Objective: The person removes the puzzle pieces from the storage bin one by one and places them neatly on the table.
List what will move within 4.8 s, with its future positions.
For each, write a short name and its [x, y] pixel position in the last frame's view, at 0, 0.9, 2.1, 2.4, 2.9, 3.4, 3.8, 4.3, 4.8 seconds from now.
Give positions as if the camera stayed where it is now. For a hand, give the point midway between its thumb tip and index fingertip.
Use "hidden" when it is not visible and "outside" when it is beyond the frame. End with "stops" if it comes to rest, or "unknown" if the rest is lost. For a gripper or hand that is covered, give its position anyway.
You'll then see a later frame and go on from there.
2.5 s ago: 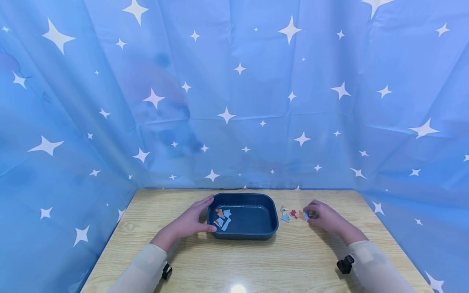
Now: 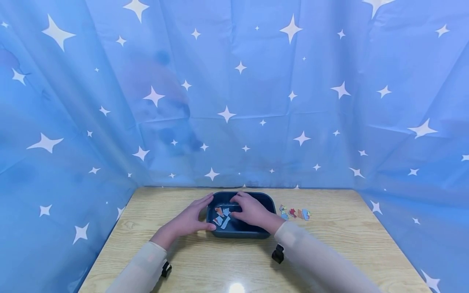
light blue puzzle piece: [226, 212] [225, 211] [226, 211] [226, 211] [227, 210] [230, 208] [235, 208] [244, 208] [256, 207]
right hand: [236, 209] [230, 213] [230, 213] [229, 213] [230, 212] [232, 210] [237, 209] [247, 208] [258, 209]

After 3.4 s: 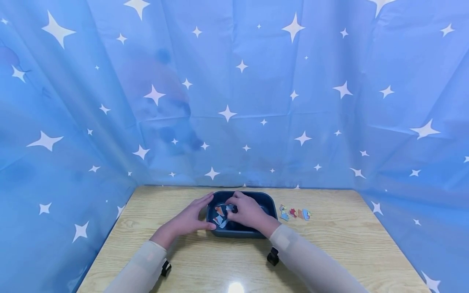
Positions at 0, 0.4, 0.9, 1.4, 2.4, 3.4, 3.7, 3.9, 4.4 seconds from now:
light blue puzzle piece: [230, 208] [235, 208] [244, 207] [257, 207] [285, 206] [305, 209] [310, 210] [314, 210] [317, 212]
right hand: [232, 210] [237, 209] [247, 208] [258, 208] [287, 208] [309, 210] [315, 211] [318, 211] [322, 214]

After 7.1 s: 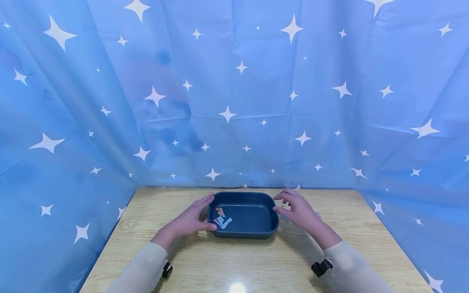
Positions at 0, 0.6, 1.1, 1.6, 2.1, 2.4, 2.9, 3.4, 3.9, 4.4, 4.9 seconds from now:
orange puzzle piece: [221, 212] [221, 212] [221, 212] [220, 211] [221, 211] [222, 211] [224, 211] [229, 212] [238, 211] [248, 208] [261, 205]
right hand: [279, 205] [246, 208] [230, 211] [225, 213] [225, 212] [225, 214] [228, 213] [232, 213] [241, 212] [251, 209] [264, 205]

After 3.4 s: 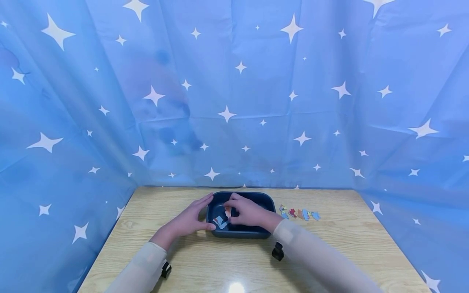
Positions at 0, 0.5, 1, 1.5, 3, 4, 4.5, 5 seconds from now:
orange puzzle piece: [228, 212] [237, 211] [247, 208] [260, 205] [292, 208] [313, 209] [321, 212] [324, 215]
right hand: [231, 213] [240, 211] [250, 209] [263, 205] [297, 208] [317, 210] [325, 213] [329, 216]

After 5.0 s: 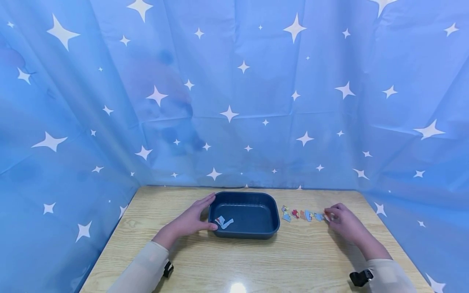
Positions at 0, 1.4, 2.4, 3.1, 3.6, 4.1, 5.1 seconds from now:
right hand: [332, 217] [332, 218] [321, 213] [283, 205] [255, 208] [233, 214] [224, 218]

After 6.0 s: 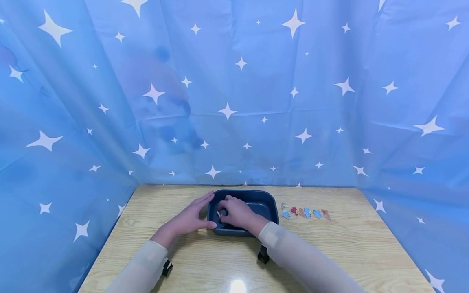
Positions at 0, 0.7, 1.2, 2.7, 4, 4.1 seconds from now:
blue puzzle piece with red and white edge: [221, 214] [224, 211] [233, 210] [272, 208] [306, 210] [308, 210]
right hand: [224, 216] [227, 213] [237, 212] [276, 209] [308, 211] [310, 211]

